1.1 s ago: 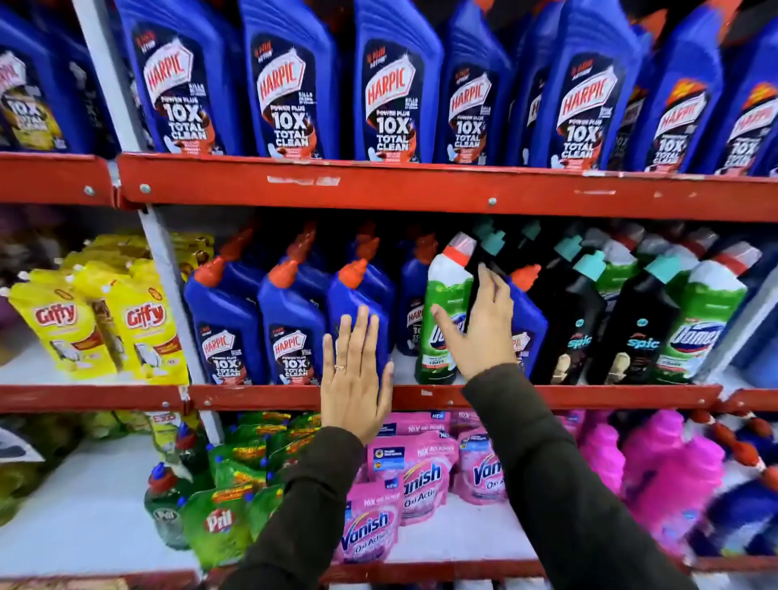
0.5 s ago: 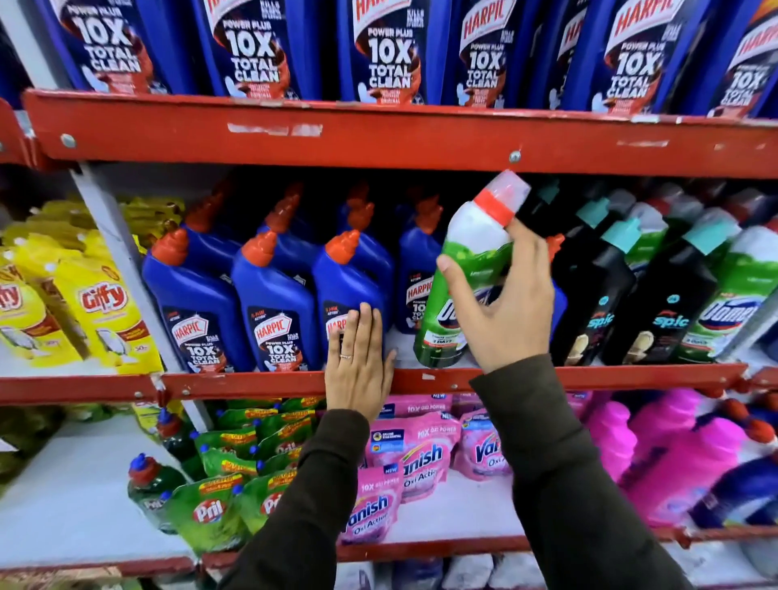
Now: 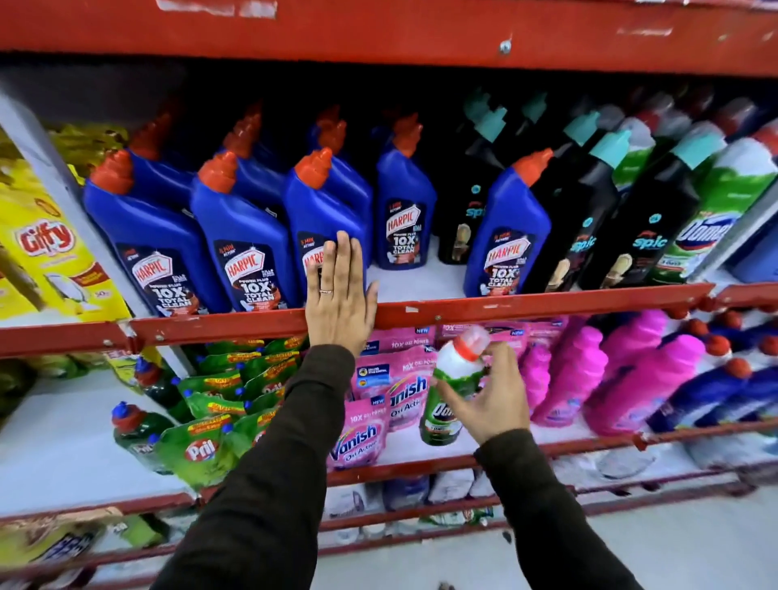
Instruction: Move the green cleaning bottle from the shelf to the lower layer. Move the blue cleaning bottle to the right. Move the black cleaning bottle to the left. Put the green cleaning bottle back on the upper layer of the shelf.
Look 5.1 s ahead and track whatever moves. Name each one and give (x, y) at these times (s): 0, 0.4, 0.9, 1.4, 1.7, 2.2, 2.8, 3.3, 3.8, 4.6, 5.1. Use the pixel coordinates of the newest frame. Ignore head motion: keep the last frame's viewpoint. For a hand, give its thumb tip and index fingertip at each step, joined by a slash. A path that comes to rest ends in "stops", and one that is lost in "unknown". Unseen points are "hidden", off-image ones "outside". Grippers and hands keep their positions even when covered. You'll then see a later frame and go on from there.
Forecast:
green Domex bottle: (452, 387) (449, 407) (452, 410) (452, 410) (452, 410) (452, 410) (452, 410) (452, 410) (452, 410) (452, 409) (576, 315)
blue Harpic bottle: (507, 234) (507, 234) (507, 234) (471, 225) (414, 232) (421, 238) stops
black Spic bottle: (649, 221) (649, 221) (649, 221) (649, 221) (649, 221) (649, 221) (650, 214) (585, 214) (499, 229) (508, 230) (508, 230)
right hand: (436, 382)/(475, 360) (434, 411)/(468, 387) (500, 252)/(545, 221) (444, 204)/(488, 186) (386, 214)/(430, 193) (564, 178)/(595, 154) (640, 178)/(693, 182) (577, 149)/(640, 147) (476, 189)/(534, 171) (434, 406)/(471, 384) (554, 295)/(601, 268)

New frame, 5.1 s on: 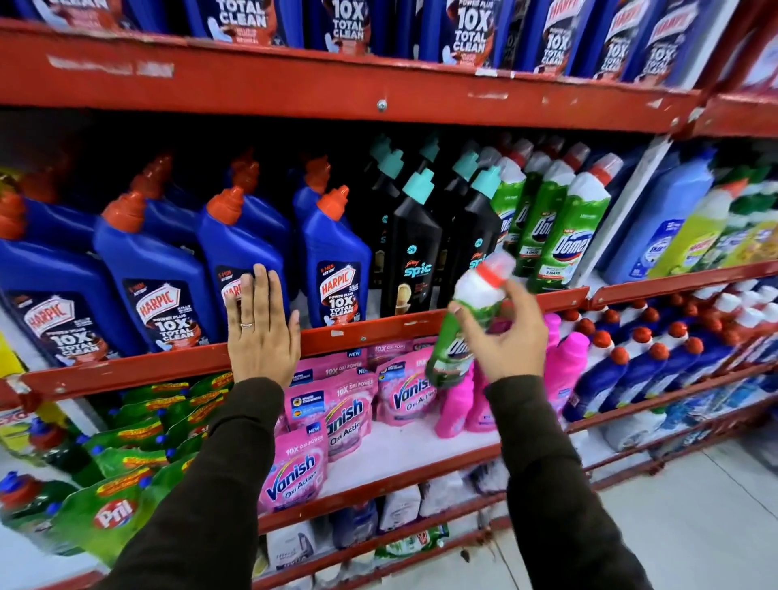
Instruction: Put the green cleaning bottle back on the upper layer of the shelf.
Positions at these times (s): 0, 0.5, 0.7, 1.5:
green Domex bottle: (468, 321) (543, 224) (536, 220) (527, 234)
right hand: (452, 307)/(488, 281) (535, 196)/(580, 184) (528, 197)/(568, 191) (523, 239)/(558, 207)

